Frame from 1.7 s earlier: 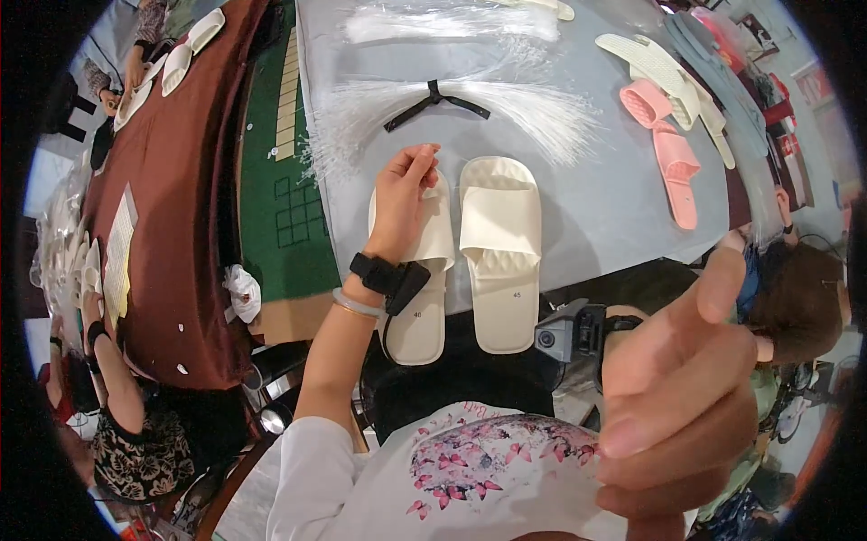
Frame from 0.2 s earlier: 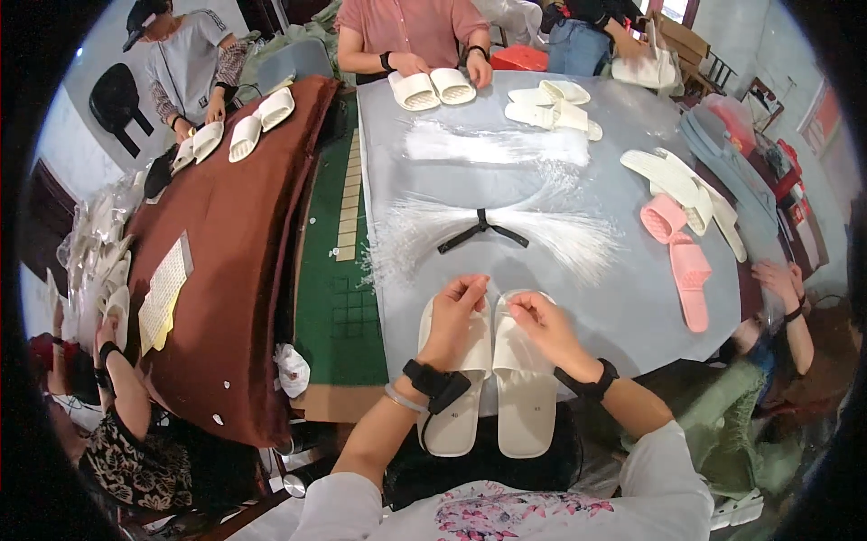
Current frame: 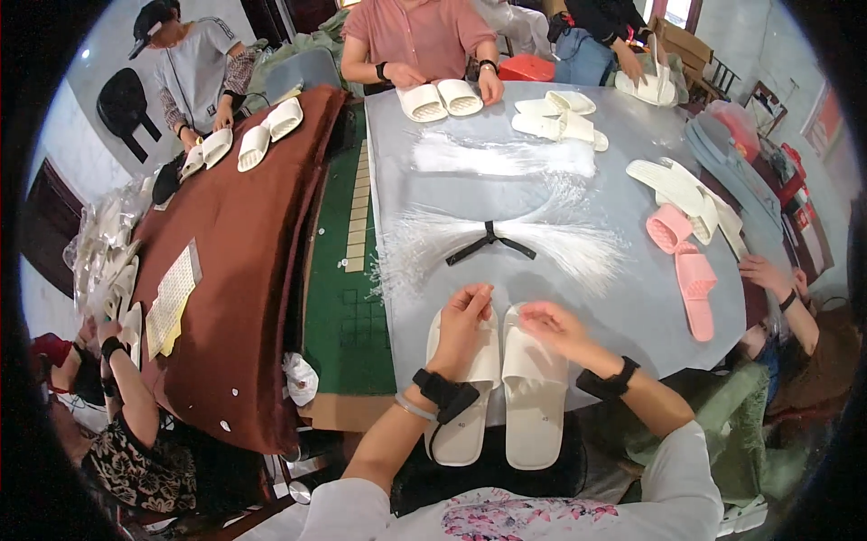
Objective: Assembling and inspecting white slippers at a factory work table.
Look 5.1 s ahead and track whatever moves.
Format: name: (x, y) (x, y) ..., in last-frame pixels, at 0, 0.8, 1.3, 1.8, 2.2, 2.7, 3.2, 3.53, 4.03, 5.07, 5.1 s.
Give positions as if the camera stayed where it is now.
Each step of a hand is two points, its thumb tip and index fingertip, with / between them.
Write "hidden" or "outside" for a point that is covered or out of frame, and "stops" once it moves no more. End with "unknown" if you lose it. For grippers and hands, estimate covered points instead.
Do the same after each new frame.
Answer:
white slipper: (463, 385) (462, 384) (461, 383) (461, 383) (461, 383) (461, 383) (461, 383) (461, 383) (536, 356) (713, 229) (713, 229)
white slipper: (534, 385) (534, 385) (534, 385) (534, 385) (534, 385) (534, 385) (534, 385) (534, 385) (604, 374) (733, 301) (733, 301)
white slipper: hidden hidden hidden hidden hidden (239, 251) (239, 251) (239, 251) (245, 246) (279, 220) (297, 219)
thin clear plastic tie: (499, 300) (483, 298) (490, 289) (488, 283) (490, 286) (490, 288) (490, 286) (493, 286) (606, 291) hidden hidden
left hand: (486, 292)/(491, 292) (475, 289)/(480, 285) (480, 291)/(487, 286) (478, 286)/(483, 281) (482, 289)/(485, 285) (480, 287)/(483, 287) (482, 285)/(483, 286) (488, 290)/(486, 282) (284, 232)/(241, 200) (283, 267)/(240, 235) (305, 267)/(262, 229)
right hand: (530, 324)/(524, 312) (511, 366)/(493, 348) (506, 283)/(505, 261) (494, 288)/(494, 281) (495, 291)/(495, 287) (496, 293)/(496, 289) (497, 292)/(496, 288) (499, 291)/(497, 288) (625, 278)/(615, 273) (657, 307)/(663, 285) (651, 317)/(652, 295)

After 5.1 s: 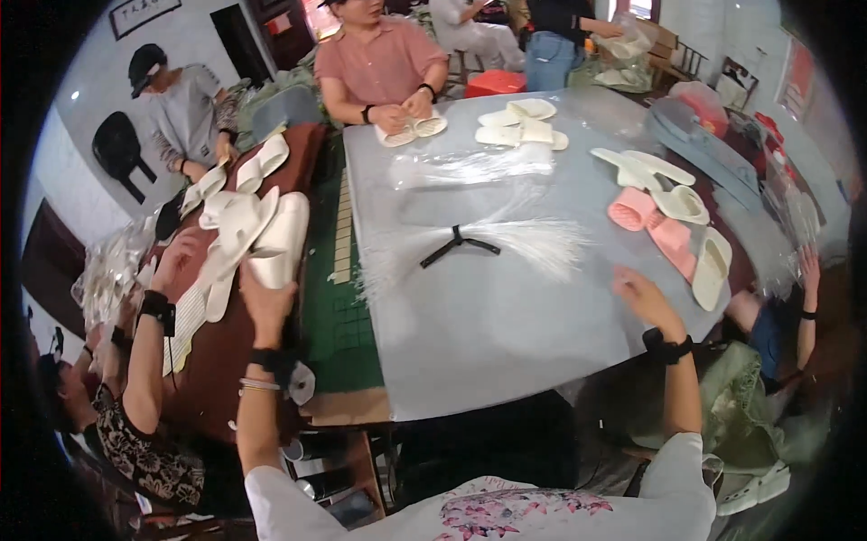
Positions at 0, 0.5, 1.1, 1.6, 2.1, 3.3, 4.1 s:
white slipper: (278, 243) (506, 330) (490, 338) (408, 352) (424, 350) stops
white slipper: hidden (530, 316) (605, 337) (474, 333) (472, 332) (481, 331) (481, 331)
left hand: (288, 283)/(248, 253) (470, 376)/(464, 313) (457, 327)/(481, 302) (398, 376)/(375, 349) (453, 405)/(446, 375) (438, 257)/(428, 230) (423, 354)/(436, 359)
right hand: (616, 290)/(615, 269) (562, 310)/(536, 301) (654, 316)/(651, 297) (443, 316)/(447, 281) (483, 326)/(476, 292) (571, 200)/(562, 185) (568, 327)/(563, 298)

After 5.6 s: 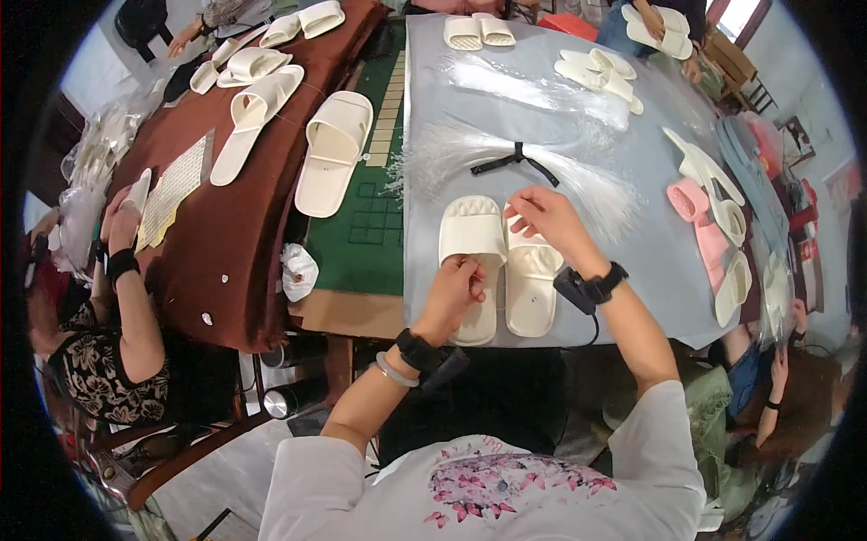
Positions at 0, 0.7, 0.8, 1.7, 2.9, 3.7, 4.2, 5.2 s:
thin clear plastic tie: (496, 237) (518, 228) (519, 223) (527, 252) (532, 197) (514, 172) (516, 184) (518, 188)
left hand: (474, 260)/(477, 262) (494, 262)/(498, 251) (498, 255)/(501, 240) (542, 243)/(531, 230) (527, 201)/(522, 184) (500, 180)/(505, 175) (505, 184)/(505, 186) (509, 191)/(509, 195)
right hand: (519, 203)/(511, 205) (560, 203)/(548, 202) (560, 210)/(548, 210) (527, 264)/(523, 258) (555, 208)/(552, 199) (548, 170)/(538, 174) (528, 187)/(522, 189) (534, 186)/(522, 189)

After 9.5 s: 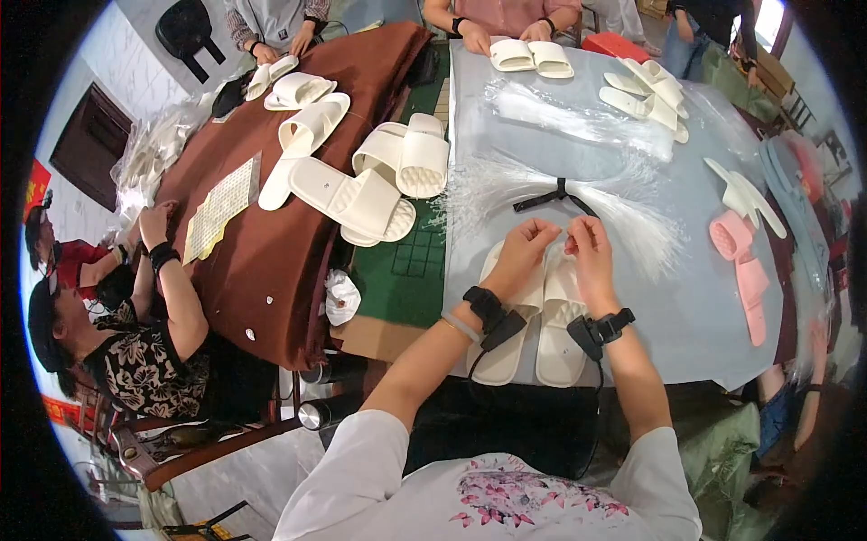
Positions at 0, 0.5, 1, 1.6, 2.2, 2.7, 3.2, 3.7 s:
white slipper: (352, 200) (352, 200) (352, 200) (352, 200) (352, 200) (339, 203) (366, 136) (798, 249)
white slipper: (423, 157) (423, 157) (423, 157) (423, 157) (423, 157) (423, 157) (441, 145) (728, 210)
left hand: (556, 228)/(554, 232) (554, 228)/(553, 233) (553, 229)/(555, 234) (552, 225)/(553, 233) (559, 229)/(561, 227) (396, 188)/(369, 160) (378, 127)/(354, 108) (724, 167)/(723, 163)
right hand: (578, 223)/(572, 225) (571, 227)/(566, 229) (562, 228)/(559, 228) (570, 226)/(566, 226) (569, 226)/(564, 227) (561, 226)/(558, 228) (554, 228)/(551, 228) (562, 235)/(565, 223)

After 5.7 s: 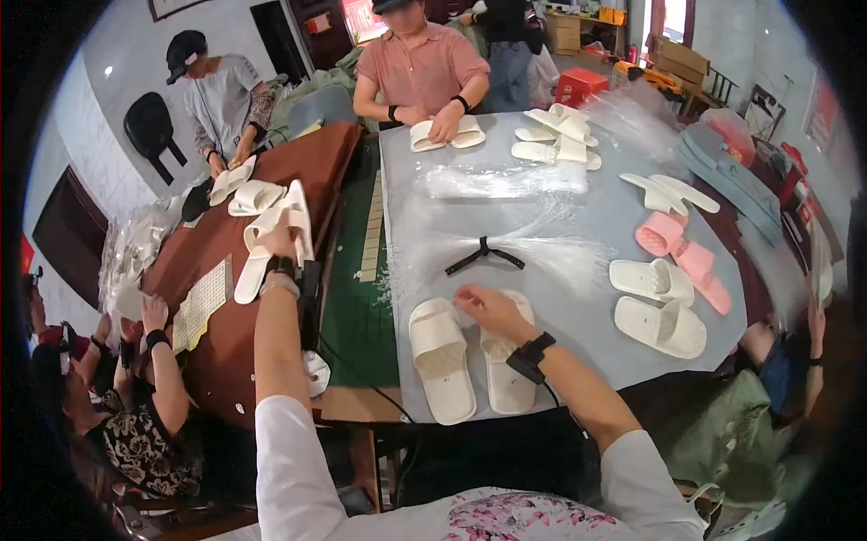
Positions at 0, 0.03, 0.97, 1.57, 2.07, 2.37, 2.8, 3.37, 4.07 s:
white slipper: (442, 360) (442, 360) (581, 343) (631, 294) stops
white slipper: (509, 354) (509, 354) (615, 335) (670, 303) stops
white slipper: (298, 220) (269, 228) (273, 251) (270, 248) (359, 257) (431, 348) (489, 356) stops
white slipper: (261, 250) (261, 250) (237, 256) (217, 273) (268, 274) (536, 314) (545, 325) stops
left hand: (258, 220)/(243, 225) (253, 220)/(248, 224) (246, 234)/(250, 231) (248, 229)/(255, 232) (340, 248)/(351, 240) (498, 331)/(491, 308) (337, 329)/(321, 321) (311, 337)/(314, 342) (329, 316)/(305, 327)
right hand: (444, 307)/(445, 298) (442, 311)/(443, 300) (593, 317)/(560, 314) (626, 318)/(610, 292) (531, 381)/(537, 334) (549, 358)/(573, 321) (561, 354)/(582, 321) stops

